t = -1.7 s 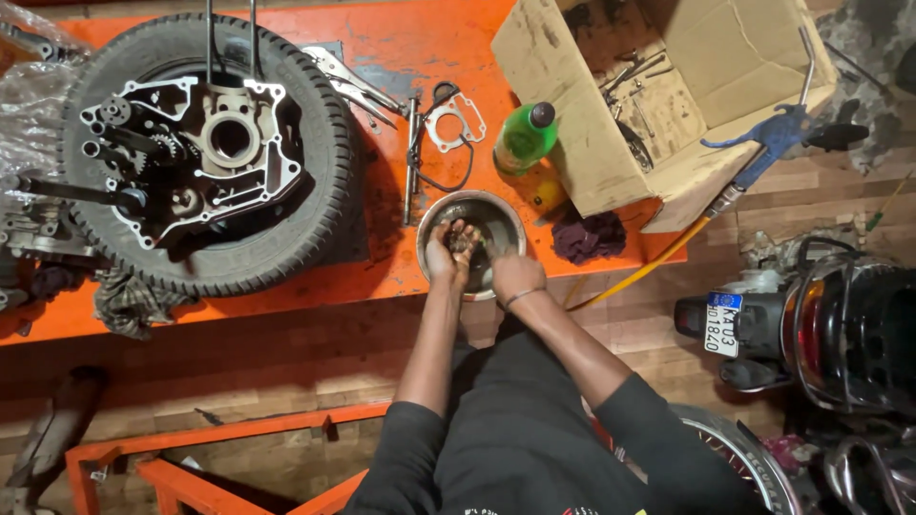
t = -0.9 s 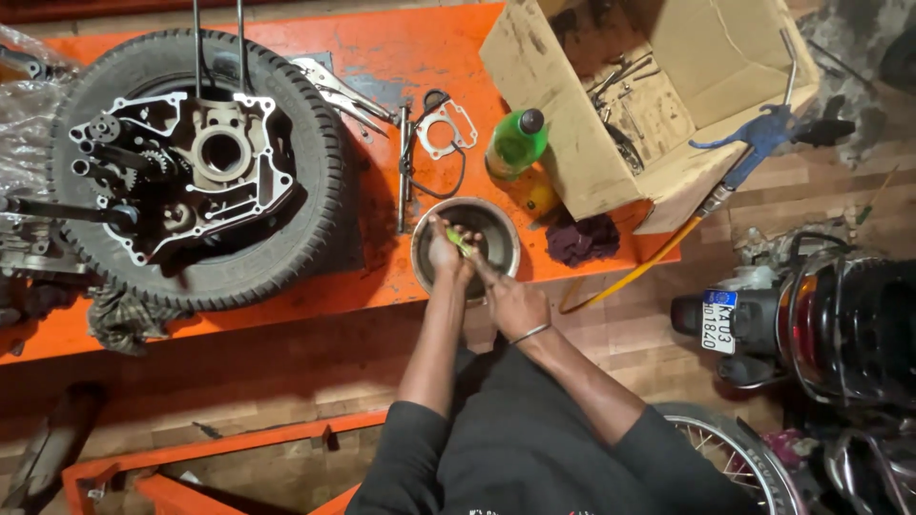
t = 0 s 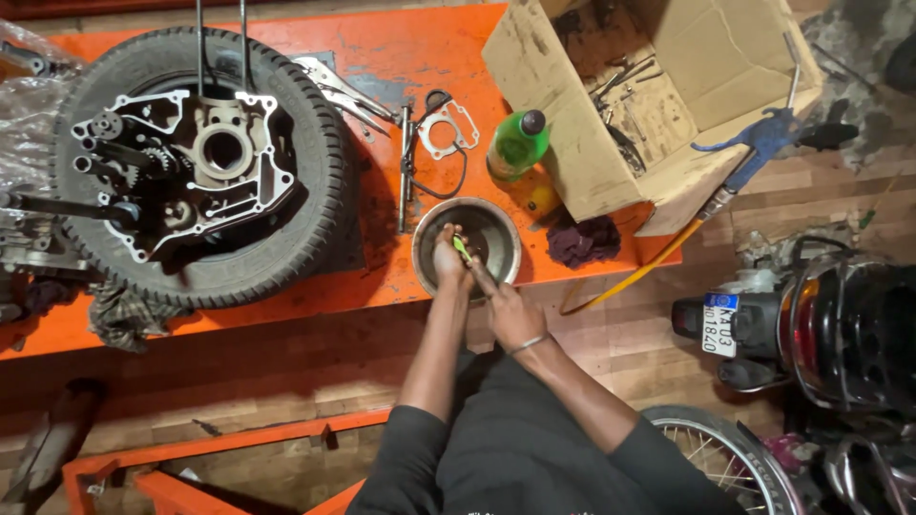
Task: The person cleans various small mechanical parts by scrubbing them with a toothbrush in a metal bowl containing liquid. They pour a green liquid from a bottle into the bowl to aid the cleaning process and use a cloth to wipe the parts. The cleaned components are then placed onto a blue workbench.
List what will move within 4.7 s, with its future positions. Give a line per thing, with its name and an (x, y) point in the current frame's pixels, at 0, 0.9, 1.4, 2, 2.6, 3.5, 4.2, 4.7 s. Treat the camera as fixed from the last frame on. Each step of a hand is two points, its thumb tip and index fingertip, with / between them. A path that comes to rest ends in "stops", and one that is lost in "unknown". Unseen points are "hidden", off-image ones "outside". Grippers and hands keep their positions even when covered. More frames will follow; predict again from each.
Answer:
green toothbrush: (465, 253) (471, 233) (468, 248) (464, 267) (486, 233) (480, 243) (484, 246) (463, 258)
right hand: (494, 299)/(477, 259) (500, 283)/(486, 243) (506, 267)/(492, 248) (495, 300)/(477, 265) (511, 276)/(504, 239) (504, 277)/(492, 245) (511, 270)/(497, 248) (488, 314)/(480, 276)

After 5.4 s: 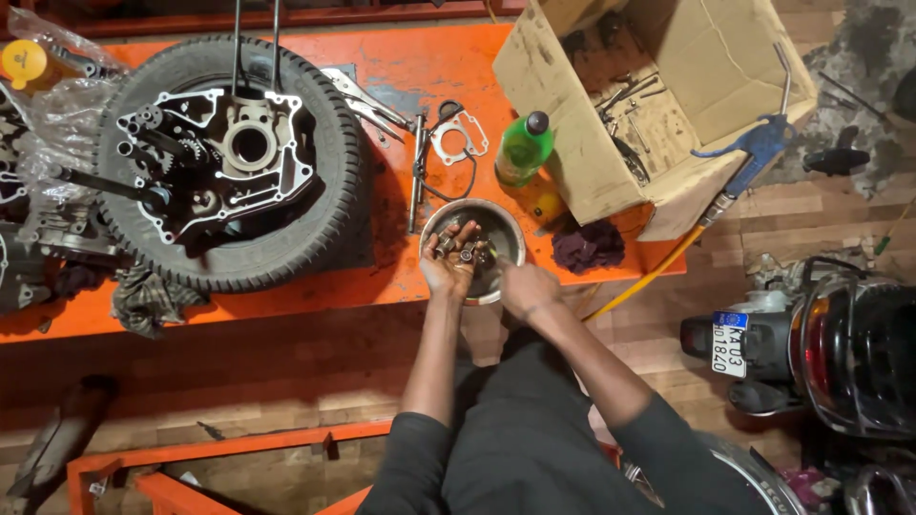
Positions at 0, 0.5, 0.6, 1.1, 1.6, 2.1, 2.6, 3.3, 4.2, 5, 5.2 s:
green toothbrush: (474, 259) (475, 257) (476, 251) (475, 258) (486, 241) (470, 253) (495, 242) (482, 270) (511, 274) stops
green plastic bottle: (524, 149) (524, 149) (524, 149) (524, 149) (524, 149) (524, 149) (524, 149) (524, 149) (530, 150) (592, 199) (562, 243)
left hand: (435, 233)/(456, 226) (457, 235)/(465, 234) (460, 240)/(464, 235) (441, 231)/(458, 244) (462, 233)/(474, 241) (450, 235)/(467, 247) (452, 234)/(469, 231) (458, 228)/(470, 228) (453, 231)/(469, 236) (464, 209)/(475, 220) (453, 215)/(462, 224)
right hand: (510, 280)/(502, 261) (494, 308)/(485, 268) (496, 295)/(489, 258) (494, 306)/(494, 259) (502, 271)/(496, 256) (487, 304)/(482, 263) (507, 273)/(504, 260) (492, 307)/(481, 268) (484, 181)/(481, 154) (553, 249)/(590, 180) (533, 282)/(550, 229)

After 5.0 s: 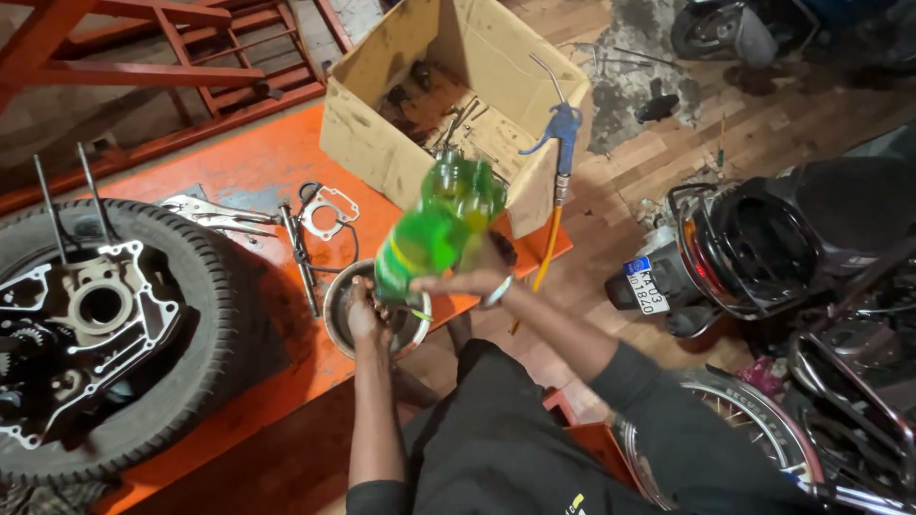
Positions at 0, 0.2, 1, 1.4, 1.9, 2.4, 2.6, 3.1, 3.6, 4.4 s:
green plastic bottle: (437, 229) (436, 275) (494, 256) (480, 267) (502, 257) (476, 273) (466, 284) (478, 236) (361, 255) (372, 217)
left hand: (355, 279)/(369, 283) (350, 287)/(361, 291) (362, 288)/(373, 277) (380, 286)/(387, 291) (360, 285)/(375, 272) (369, 287)/(377, 282) (386, 290)/(385, 283) (355, 287)/(365, 276) (352, 306)/(361, 306) (355, 296)/(365, 295)
right hand: (420, 289)/(426, 215) (424, 322)/(420, 268) (456, 295)/(448, 262) (462, 299)/(441, 278) (482, 276)/(464, 254) (442, 321)/(435, 283) (446, 322)/(443, 274) (438, 279)/(447, 248) (379, 219)/(337, 240) (545, 217)/(543, 211)

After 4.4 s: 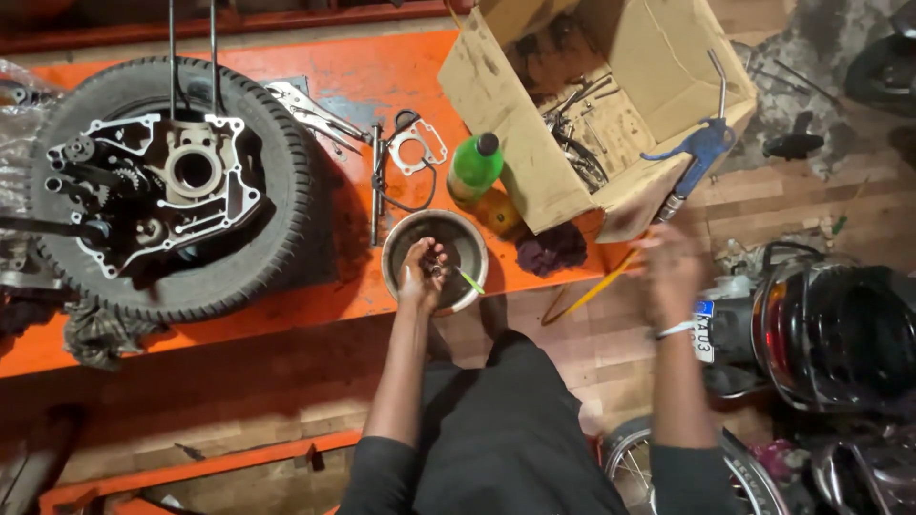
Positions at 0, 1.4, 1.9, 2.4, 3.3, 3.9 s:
blue air blow gun with hose: (704, 147) (448, 461) (438, 460) (431, 462) (429, 453) (445, 453)
bunch of small metal nuts: (432, 265) (362, 400) (346, 382) (352, 380) (340, 370) (340, 359)
left hand: (421, 237)/(429, 240) (318, 393)/(355, 385) (295, 391)/(329, 381) (307, 371)/(351, 354) (300, 359)/(328, 357) (307, 343)/(334, 346)
right hand: (644, 235)/(643, 228) (465, 407)/(457, 383) (461, 410)/(458, 389) (450, 399)/(443, 376) stops

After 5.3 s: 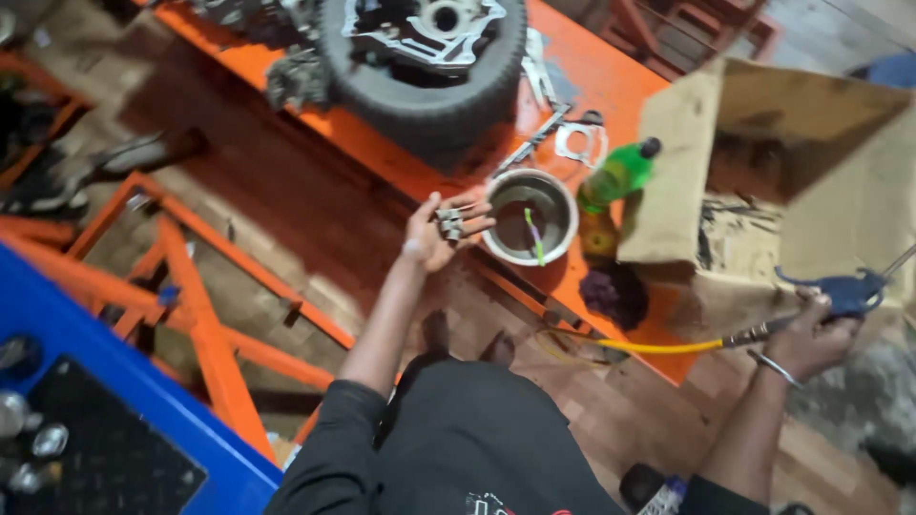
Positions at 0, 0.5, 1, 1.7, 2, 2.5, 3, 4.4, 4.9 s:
blue air blow gun with hose: (847, 295) hidden hidden hidden hidden hidden hidden hidden (845, 274)
bunch of small metal nuts: (451, 225) (348, 300) (62, 446) (12, 487) (35, 498) outside outside (56, 511) hidden
left hand: (434, 190)/(476, 194) (334, 268)/(349, 280) (74, 433)/(44, 451) (3, 484)/outside outside outside (25, 512)/outside outside unknown

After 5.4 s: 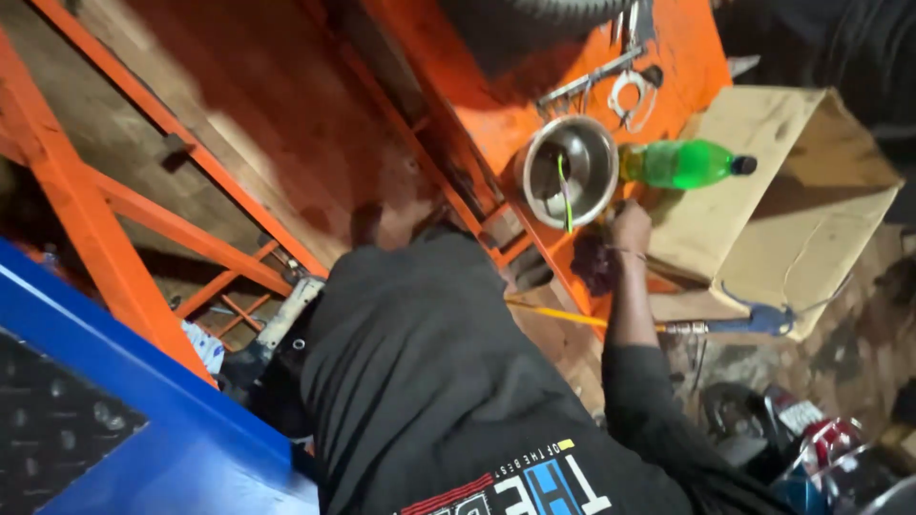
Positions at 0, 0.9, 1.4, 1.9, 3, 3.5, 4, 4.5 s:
green plastic bottle: (684, 163) (684, 163) (716, 157) (711, 160) (728, 266) (674, 244) (714, 255) (660, 182)
right hand: (609, 206)/(618, 207) (613, 243)/(614, 247) (672, 162)/(692, 133) (705, 147)/(733, 133) (694, 235)/(727, 228) (685, 242)/(708, 233) (674, 228)/(693, 213) (703, 190)/(664, 163)

